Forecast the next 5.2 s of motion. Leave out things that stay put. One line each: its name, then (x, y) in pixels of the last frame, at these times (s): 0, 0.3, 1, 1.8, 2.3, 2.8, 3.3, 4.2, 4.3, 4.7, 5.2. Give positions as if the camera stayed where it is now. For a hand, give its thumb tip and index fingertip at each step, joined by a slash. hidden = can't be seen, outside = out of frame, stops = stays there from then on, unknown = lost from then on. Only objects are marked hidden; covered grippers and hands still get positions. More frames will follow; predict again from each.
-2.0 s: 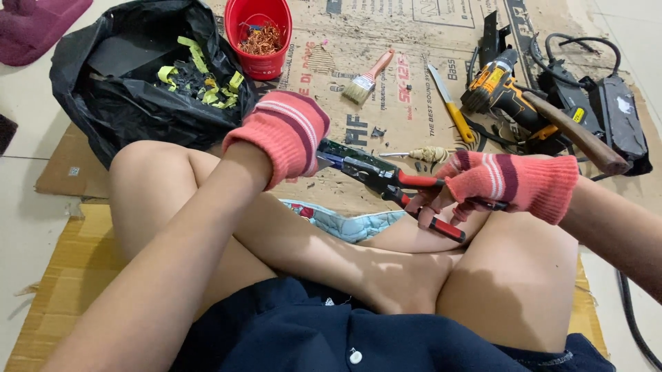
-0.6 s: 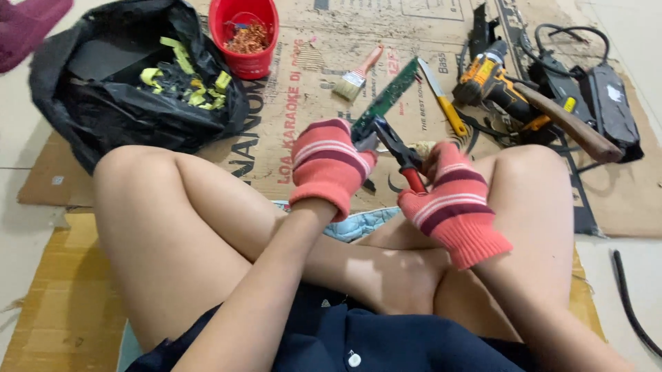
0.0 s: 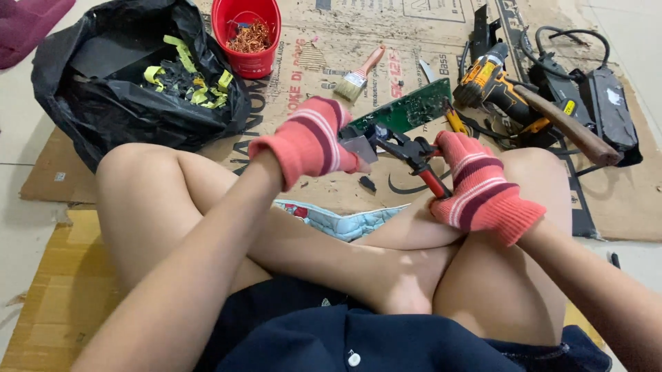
green circuit board with gray backing: (383, 119) (382, 114) (368, 105) (321, 86) (327, 106) (336, 93) (327, 101) (362, 110) (363, 106) (371, 122) (387, 102)
red and black pliers: (424, 167) (416, 165) (386, 172) (365, 176) (378, 169) (388, 150) (386, 159) (396, 168) (396, 165) (405, 165) (424, 152)
blue cylindrical capacitor: hidden hidden hidden (330, 108) (337, 121) (343, 110) (342, 115) (361, 122) (360, 119) hidden hidden
left hand: (358, 161)/(347, 131) (356, 152)/(350, 135) (351, 139)/(346, 115) (320, 126)/(310, 117) (329, 140)/(315, 130) (345, 141)/(328, 128) (330, 136)/(311, 123) (361, 166)/(343, 156) (358, 162)/(341, 152) (352, 169)/(335, 141) (364, 152)/(365, 137)
right hand: (439, 203)/(437, 153) (425, 210)/(431, 159) (398, 211)/(369, 196) (364, 212)/(351, 188) (388, 201)/(372, 180) (393, 154)/(387, 148) (386, 184)/(376, 175) (408, 221)/(395, 187) (410, 216)/(394, 176) (416, 207)/(419, 160) (434, 188)/(437, 142)

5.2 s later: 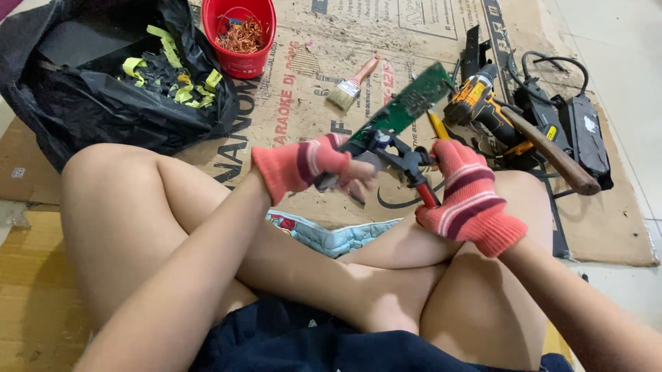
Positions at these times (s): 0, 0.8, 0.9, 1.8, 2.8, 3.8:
green circuit board with gray backing: (385, 122) (359, 100) (347, 94) (351, 136) (339, 131) (349, 138)
red and black pliers: (419, 176) (403, 161) (416, 161) hidden (441, 201) (441, 201)
blue cylindrical capacitor: hidden (350, 120) (342, 114) (352, 151) (345, 149) hidden
left hand: (359, 173)/(360, 155) (341, 156)/(337, 139) (335, 150)/(334, 137) (355, 191)/(346, 173) (339, 184)/(338, 185) (348, 186)/(342, 175)
right hand: (426, 211)/(432, 165) (411, 206)/(408, 161) (415, 190)/(416, 162) (377, 159)/(367, 144) (358, 156)/(347, 148) (358, 158)/(353, 151)

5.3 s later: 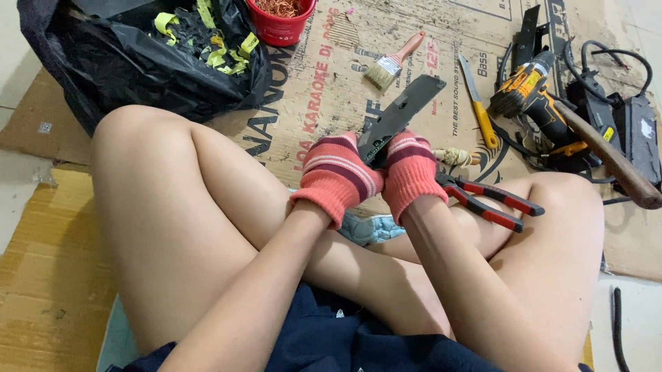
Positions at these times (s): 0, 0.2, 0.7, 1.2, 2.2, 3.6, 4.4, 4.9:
green circuit board with gray backing: (393, 122) (394, 119) (395, 123) (399, 130) (395, 117) (403, 123) (411, 135) (409, 131)
left hand: (398, 173)/(378, 142) (398, 171)/(378, 139) (391, 169)/(372, 136) (393, 166)/(374, 131) (388, 166)/(365, 133) (392, 169)/(366, 135) (384, 164)/(360, 139) (377, 162)/(345, 135)
right hand: (389, 160)/(390, 139) (391, 162)/(393, 139) (395, 175)/(404, 147) (391, 171)/(398, 144) (388, 163)/(394, 149) (399, 137)/(401, 134) (419, 179)/(423, 176) (408, 150)/(411, 150)

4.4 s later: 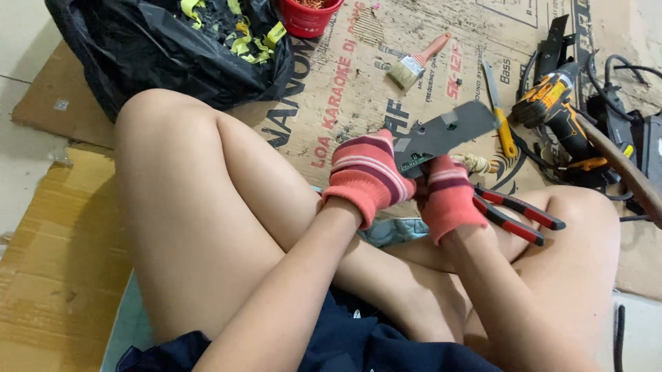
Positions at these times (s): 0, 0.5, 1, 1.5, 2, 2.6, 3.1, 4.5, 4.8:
green circuit board with gray backing: (432, 138) (433, 135) (439, 145) (359, 97) (347, 105) stops
blue cylindrical capacitor: hidden hidden (431, 174) (443, 166) (436, 171) (427, 177) (425, 175) (431, 181) (429, 179)
left hand: (404, 167)/(380, 139) (397, 164)/(365, 134) (391, 160)/(353, 127) (374, 144)/(331, 108) (426, 159)/(419, 154) (424, 166)/(421, 164) (424, 160)/(416, 159) (426, 173)/(431, 174) (432, 172)/(428, 170)
right hand: (434, 183)/(437, 181) (429, 154)/(431, 154) (435, 166)/(428, 182) (455, 161)/(445, 177) (443, 159)/(429, 183) (438, 158)/(426, 184) (440, 160)/(427, 182) (433, 190)/(433, 191) (443, 169)/(440, 183)

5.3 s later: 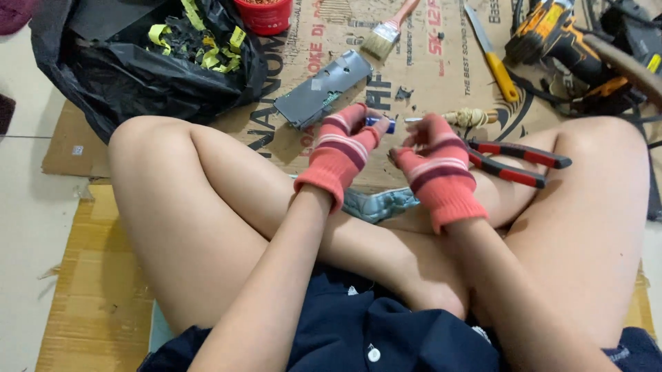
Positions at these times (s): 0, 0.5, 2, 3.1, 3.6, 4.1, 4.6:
green circuit board with gray backing: (323, 89) (323, 89) (323, 89) (322, 88) (342, 62) (390, 74) (362, 119)
blue cylindrical capacitor: (380, 125) (380, 133) outside outside stops
yellow-handled knife: (491, 56) (485, 50) (421, 83) (444, 88) (443, 77) (421, 79) (426, 87)
left hand: (387, 121)/(384, 118) (375, 132)/(375, 130) outside (372, 112)/(365, 74) (348, 72)/(325, 86) (363, 63)/(408, 107) (338, 92)/(382, 107)
right hand: (405, 139)/(405, 135) (451, 58)/(445, 57) (438, 92)/(428, 105) (463, 87)/(451, 88) (482, 55)/(459, 71) (461, 60)/(446, 96) (447, 85)/(433, 96)

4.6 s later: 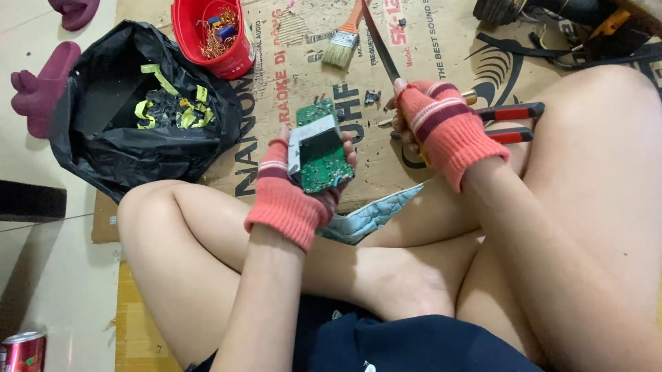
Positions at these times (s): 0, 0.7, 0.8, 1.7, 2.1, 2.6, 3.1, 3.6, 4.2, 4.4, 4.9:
green circuit board with gray backing: (319, 145) (341, 158) (342, 159) (335, 113) (324, 109) (352, 135) (329, 133) (335, 165) (344, 149) (346, 148) (355, 149)
yellow-handled knife: (398, 83) (402, 96) (399, 87) (385, 69) stops
screwdriver with wrapped beige handle: (463, 99) (463, 99) (463, 99) (463, 99) (463, 99) (463, 99) (446, 88) (430, 77) (371, 162) (366, 154) (370, 154)
left hand: (285, 129)/(334, 129) (309, 145)/(341, 152) (309, 139)/(340, 148) (388, 166)/(348, 119) (379, 159)/(354, 123) (331, 137)/(355, 145) (344, 167)/(314, 136) (344, 191)/(316, 141) (355, 180)/(328, 140) (353, 176)/(329, 141) (310, 116)/(309, 121)
right hand: (396, 88)/(388, 101) (390, 109)/(395, 96) (396, 88)/(405, 62) (381, 97)/(381, 97) (379, 90)/(379, 92) (366, 94)/(367, 97) (364, 110)/(369, 103) (442, 89)/(449, 74) (379, 169)/(384, 169) (372, 163)/(380, 169) (371, 163)/(377, 167)

